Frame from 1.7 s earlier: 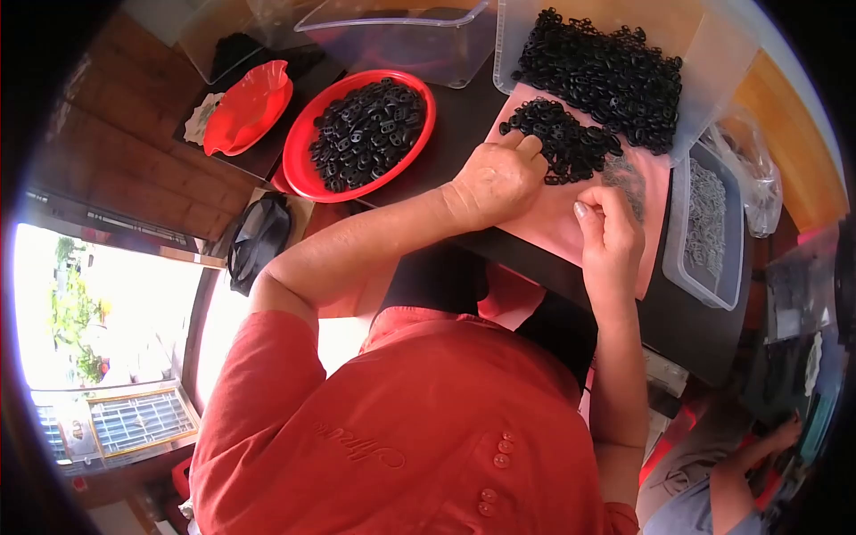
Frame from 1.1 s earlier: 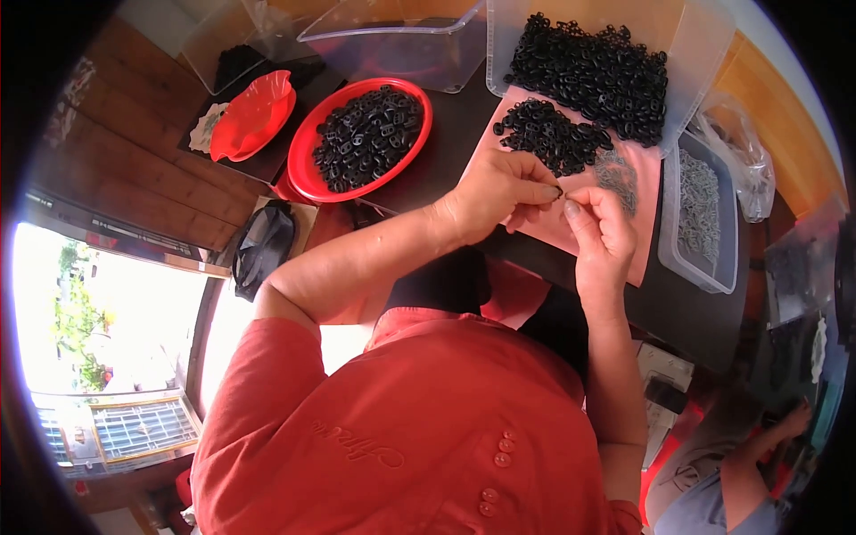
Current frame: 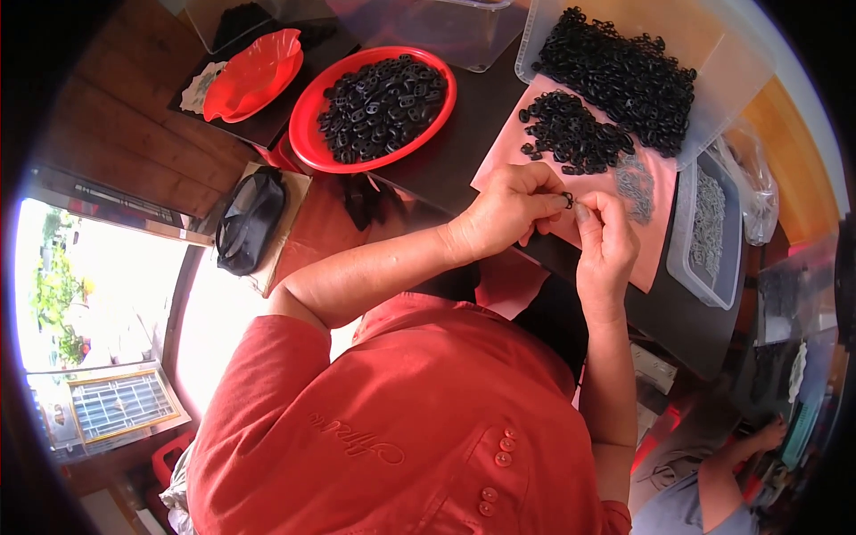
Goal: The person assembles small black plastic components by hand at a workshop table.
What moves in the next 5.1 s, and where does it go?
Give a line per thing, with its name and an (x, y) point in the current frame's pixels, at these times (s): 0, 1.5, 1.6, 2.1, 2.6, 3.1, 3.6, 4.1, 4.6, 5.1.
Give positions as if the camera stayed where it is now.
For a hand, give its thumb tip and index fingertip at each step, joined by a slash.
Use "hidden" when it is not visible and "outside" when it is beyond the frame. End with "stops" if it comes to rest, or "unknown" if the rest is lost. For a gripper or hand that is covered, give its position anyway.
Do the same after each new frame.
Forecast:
small black plastic clip: (567, 199) (550, 185) (551, 183) (540, 127) (553, 154) (565, 182) (561, 186) (565, 194) hidden hidden
black oval plastic buckle: hidden hidden hidden (538, 201) (566, 189) (593, 178) (576, 183) (572, 190) (569, 207) (567, 211)
left hand: (564, 201)/(560, 205) (546, 186)/(544, 191) (546, 187)/(544, 192) (535, 132)/(540, 138) (561, 153)/(565, 161) (561, 183)/(559, 192) (561, 187)/(559, 195) (566, 202)/(563, 192) (572, 227)/(575, 196) (571, 232)/(574, 209)
right hand: (582, 204)/(586, 204) (570, 156)/(580, 153) (569, 157)/(579, 154) (547, 200)/(551, 196) (535, 222)/(546, 211) (599, 181)/(597, 166) (584, 183)/(581, 171) (583, 189)/(582, 174) (585, 195)/(584, 177) (582, 203)/(568, 217)

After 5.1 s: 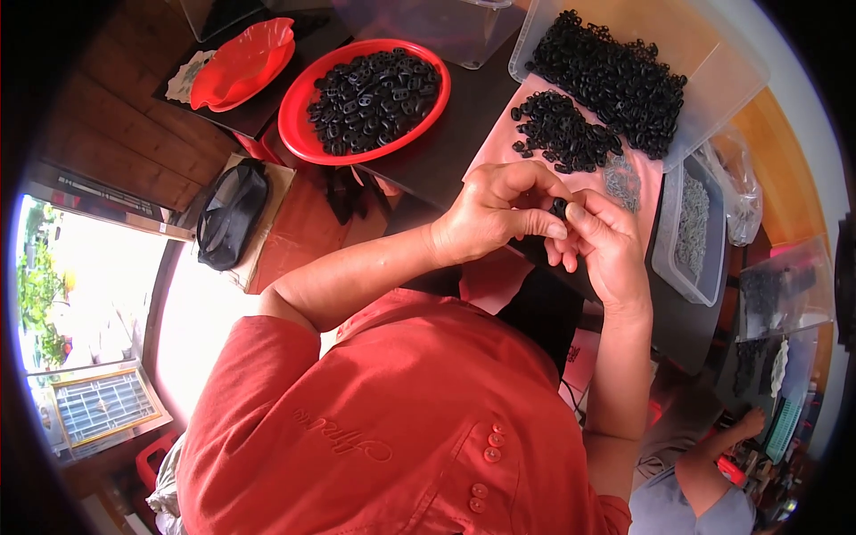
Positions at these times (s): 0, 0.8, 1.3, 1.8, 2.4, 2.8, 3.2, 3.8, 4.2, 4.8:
black oval plastic buckle: (559, 209) (551, 222) (539, 222) (511, 214) (531, 226) (525, 227) (537, 219) (490, 190) hidden hidden
left hand: (563, 229)/(566, 206) (561, 250)/(562, 221) (545, 247)/(538, 224) (521, 235)/(515, 212) (540, 251)/(534, 222) (537, 250)/(528, 225) (530, 231)/(541, 209) (492, 200)/(485, 176) (425, 100)/(433, 84) (572, 194)/(572, 188)
right hand: (574, 201)/(559, 214) (571, 211)/(553, 225) (556, 214)/(542, 225) (528, 203)/(517, 218) (548, 214)/(537, 228) (544, 218)/(528, 228) (554, 212)/(545, 227) (537, 212)/(531, 224) (617, 206)/(617, 209) (615, 213)/(617, 212)

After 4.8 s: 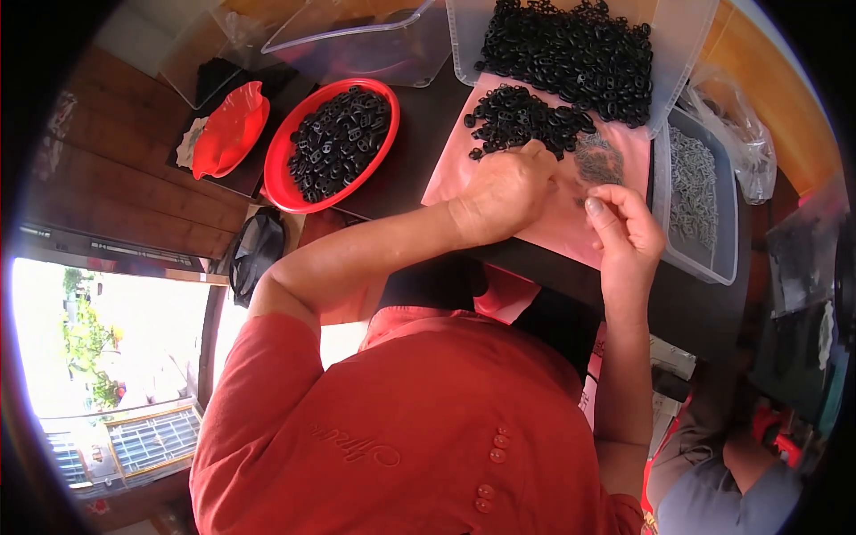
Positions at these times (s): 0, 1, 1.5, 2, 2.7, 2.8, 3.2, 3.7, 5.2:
small black plastic clip: hidden hidden (515, 178) (520, 186) (528, 199) (527, 198) (522, 198) (522, 198) (519, 204)
left hand: (546, 189)/(544, 182) (505, 156)/(500, 152) (506, 176)/(503, 167) (510, 176)/(509, 175) (520, 197)/(523, 204) (520, 200)/(522, 205) (517, 201)/(517, 204) (517, 201)/(516, 202) (513, 208)/(510, 211)
right hand: (590, 200)/(593, 198) (561, 207)/(563, 201) (563, 208)/(565, 199) (562, 207)/(564, 200) (541, 196)/(540, 191) stops

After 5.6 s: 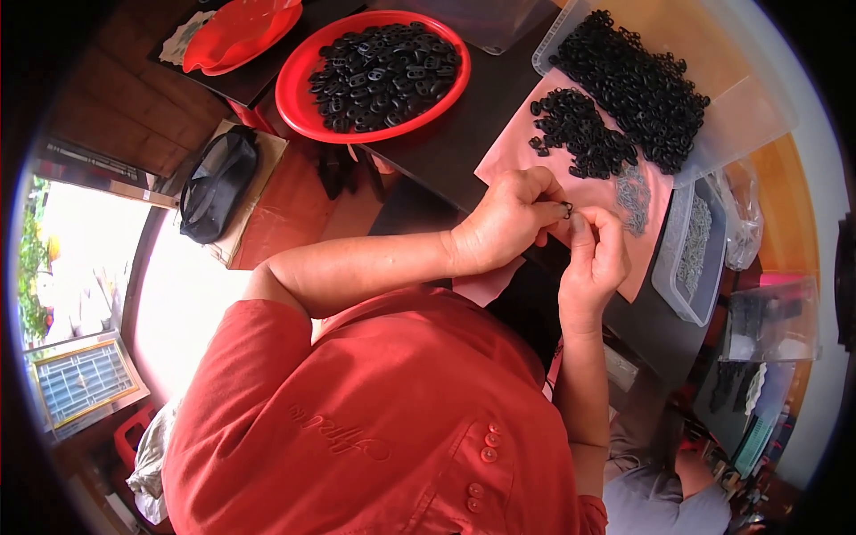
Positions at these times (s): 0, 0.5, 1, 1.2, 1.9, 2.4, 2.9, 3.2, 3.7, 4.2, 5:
small black plastic clip: (566, 210) (571, 186) (566, 183) (568, 183) (568, 181) (566, 178) (565, 177) (565, 176) (574, 187) hidden hidden
black oval plastic buckle: hidden hidden hidden (596, 165) (590, 188) (583, 183) (583, 179) (582, 178) (581, 185) (575, 209) (576, 218)
left hand: (561, 210)/(557, 212) (565, 189)/(562, 189) (567, 184)/(559, 184) (568, 183)/(560, 184) (565, 184)/(560, 188) (563, 183)/(558, 188) (564, 180)/(558, 187) (563, 179)/(558, 186) (573, 196)/(570, 186) (575, 233)/(584, 204) (572, 243)/(581, 215)
right hand: (577, 214)/(581, 215) (609, 159)/(606, 145) (597, 164)/(597, 152) (596, 171)/(603, 160) (597, 190)/(596, 179) (590, 186)/(591, 173) (589, 184)/(592, 170) (585, 185)/(589, 171) (589, 189)/(594, 172) (593, 202)/(597, 177) (591, 210)/(576, 219)

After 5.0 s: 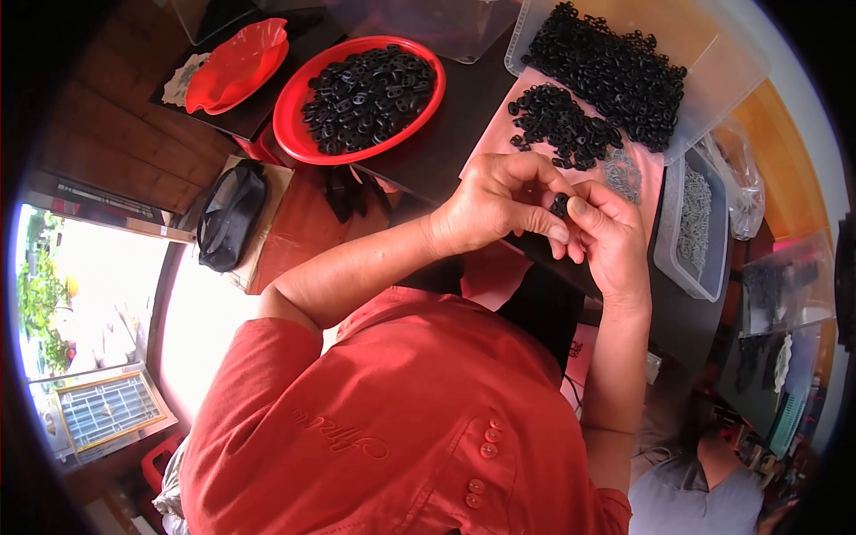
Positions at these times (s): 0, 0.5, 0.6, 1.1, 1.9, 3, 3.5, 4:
black oval plastic buckle: (560, 205) (550, 211) (539, 207) hidden hidden hidden hidden hidden
thin metal spring pin: hidden hidden hidden hidden hidden (593, 188) (585, 195) (579, 201)
left hand: (559, 229)/(565, 201) (557, 229)/(554, 212) (551, 224)/(541, 206) (373, 72)/(384, 49) (584, 185)/(584, 177) (587, 178)/(586, 189) (582, 189)/(578, 195) (573, 201)/(573, 197)
right hand: (574, 194)/(562, 206) (566, 201)/(554, 221) (555, 198)/(544, 219) (619, 205)/(617, 209) (632, 220)/(627, 222) (594, 192)/(602, 187) (588, 199)/(597, 197) (586, 198)/(593, 202)

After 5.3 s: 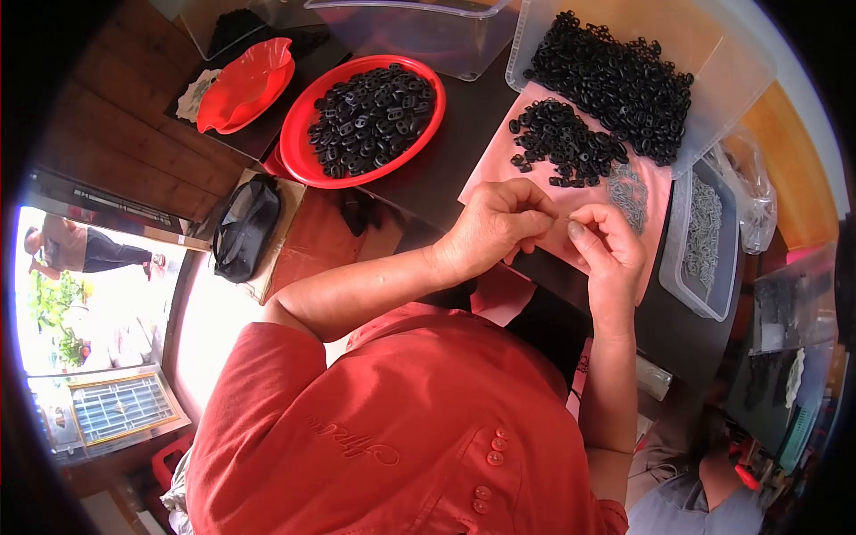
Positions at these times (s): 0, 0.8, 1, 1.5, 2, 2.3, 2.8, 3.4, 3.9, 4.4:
small black plastic clip: hidden hidden hidden hidden (565, 200) (560, 204) (561, 209) (560, 214) (568, 222) (563, 234)
left hand: (545, 219)/(546, 220) (515, 164)/(512, 158) (515, 169)/(514, 162) (529, 184)/(527, 177) (555, 205)/(555, 205) (556, 206)/(553, 209) (556, 212)/(555, 210) (554, 216)/(555, 215) (559, 211)/(558, 224) (560, 231)/(556, 237)
right hand: (572, 225)/(577, 224) (577, 227)/(582, 225) (578, 227)/(582, 224) (580, 225)/(584, 223) (569, 207)/(570, 207) (580, 211)/(580, 211) (574, 214)/(577, 217) (570, 217)/(572, 219) (579, 227)/(585, 225) (570, 236)/(578, 239)

